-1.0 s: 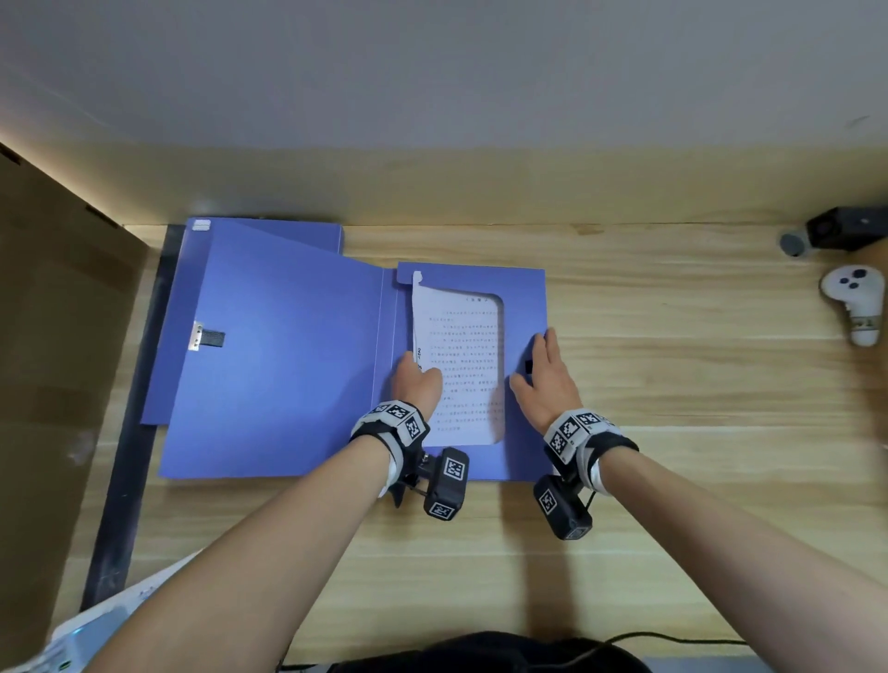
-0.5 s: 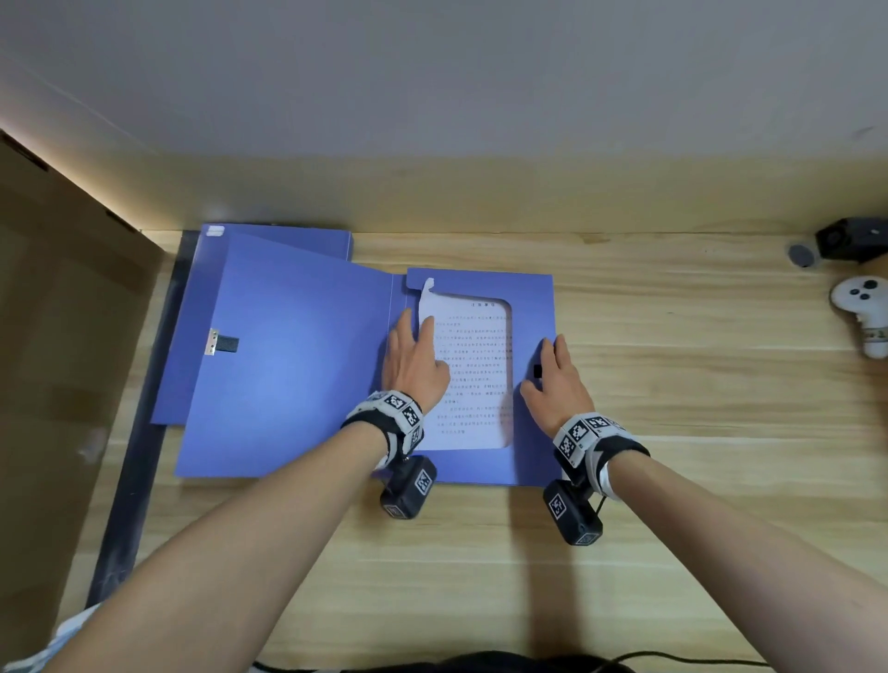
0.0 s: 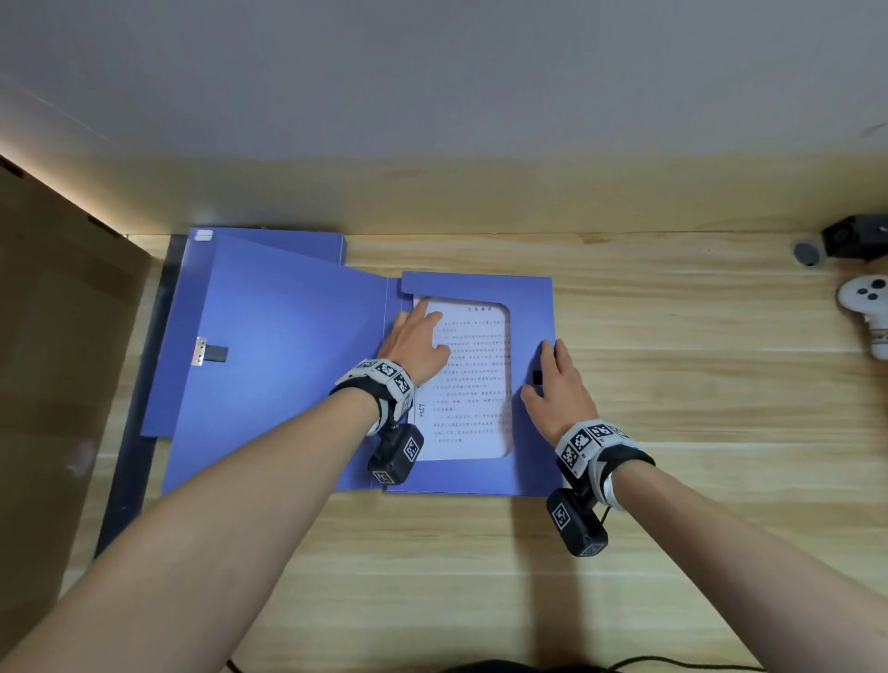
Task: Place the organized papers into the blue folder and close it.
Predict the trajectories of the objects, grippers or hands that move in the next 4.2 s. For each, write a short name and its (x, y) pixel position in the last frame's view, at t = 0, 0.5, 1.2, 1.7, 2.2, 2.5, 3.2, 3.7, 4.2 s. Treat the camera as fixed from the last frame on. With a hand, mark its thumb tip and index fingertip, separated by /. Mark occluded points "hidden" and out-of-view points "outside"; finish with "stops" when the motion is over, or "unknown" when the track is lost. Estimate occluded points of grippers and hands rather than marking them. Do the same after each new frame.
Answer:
blue box folder: (382, 377) (382, 377) (389, 392) (445, 415) (489, 402) (484, 394) (420, 363) (270, 327) (261, 329)
left hand: (439, 345)/(437, 313) (443, 372)/(422, 342) (259, 441)/(181, 405) (330, 479)/(361, 416) (433, 411)/(430, 411) (426, 445)/(410, 431) (366, 386)/(332, 361) (195, 347)/(168, 332) (185, 344)/(153, 331)
right hand: (529, 386)/(546, 343) (530, 387)/(547, 345) (520, 463)/(527, 441) (537, 463)/(543, 434) (569, 401)/(569, 440) (562, 430)/(583, 461) (473, 402)/(495, 388) (315, 367)/(347, 347) (298, 365)/(329, 342)

